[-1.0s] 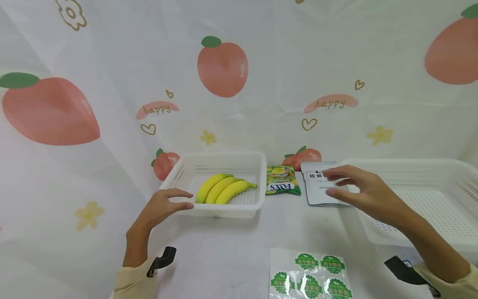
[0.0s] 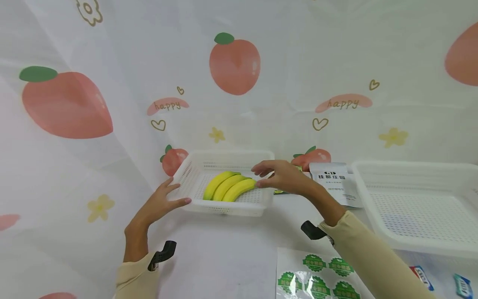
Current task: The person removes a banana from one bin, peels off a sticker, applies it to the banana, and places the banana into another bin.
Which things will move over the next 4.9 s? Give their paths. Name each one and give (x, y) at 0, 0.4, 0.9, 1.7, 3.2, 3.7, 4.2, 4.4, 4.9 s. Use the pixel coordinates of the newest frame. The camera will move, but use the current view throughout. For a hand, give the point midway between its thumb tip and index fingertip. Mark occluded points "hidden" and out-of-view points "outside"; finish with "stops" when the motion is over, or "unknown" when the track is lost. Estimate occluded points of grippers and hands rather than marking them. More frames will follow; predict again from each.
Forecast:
yellow banana: (240, 188) (240, 188) (240, 188) (240, 188) (240, 188) (238, 188) (235, 176) (237, 166) (253, 155)
right hand: (251, 180) (238, 174) (232, 173) (234, 184) (242, 186) (241, 188) (242, 176) (246, 168) (264, 160)

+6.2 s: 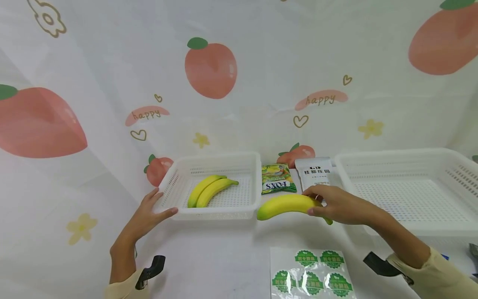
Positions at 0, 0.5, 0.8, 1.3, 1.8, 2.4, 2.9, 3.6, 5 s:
yellow banana: (294, 203) (297, 218) (299, 221) stops
left hand: (166, 201) (167, 201) (167, 201) (167, 201) (167, 200) (184, 188) (252, 241) (273, 256) (288, 260)
right hand: (302, 209) (305, 224) (308, 226) (309, 224) (310, 222) (314, 224) (313, 232) (310, 254) (309, 260)

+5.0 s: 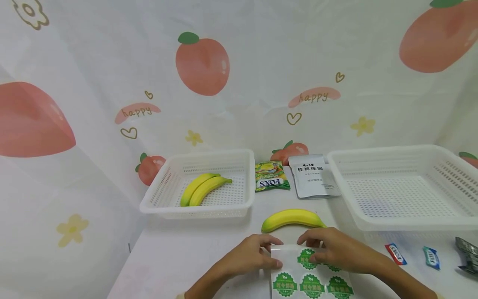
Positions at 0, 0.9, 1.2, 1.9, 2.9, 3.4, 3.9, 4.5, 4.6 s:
left hand: (282, 258) (292, 254) (292, 253) (292, 251) (289, 248) (290, 250) (289, 252) (287, 253) (287, 255)

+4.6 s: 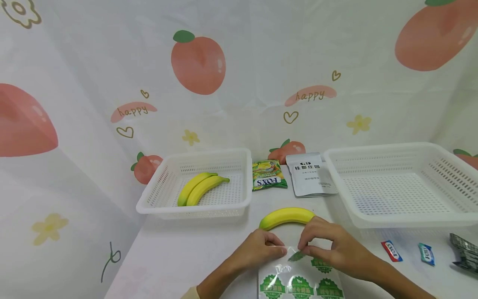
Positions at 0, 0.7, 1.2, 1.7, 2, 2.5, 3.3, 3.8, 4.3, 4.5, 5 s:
round green sticker: (298, 256) (300, 240) (295, 235) (291, 223) (292, 221) (291, 216) stops
left hand: (284, 253) (292, 245) (289, 238) (284, 227) (284, 223) (282, 220) stops
right hand: (300, 252) (300, 237) (296, 231) (297, 218) (298, 217) (297, 213) (296, 211) (295, 212) (295, 211) (295, 210) (289, 211)

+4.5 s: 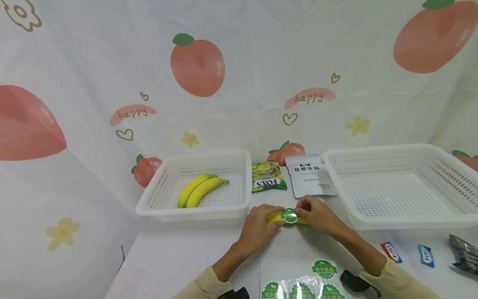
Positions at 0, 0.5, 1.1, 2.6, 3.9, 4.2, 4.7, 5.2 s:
right hand: (294, 212) (289, 213) (287, 217) (289, 220) (290, 220) (290, 216) (291, 215) (284, 218)

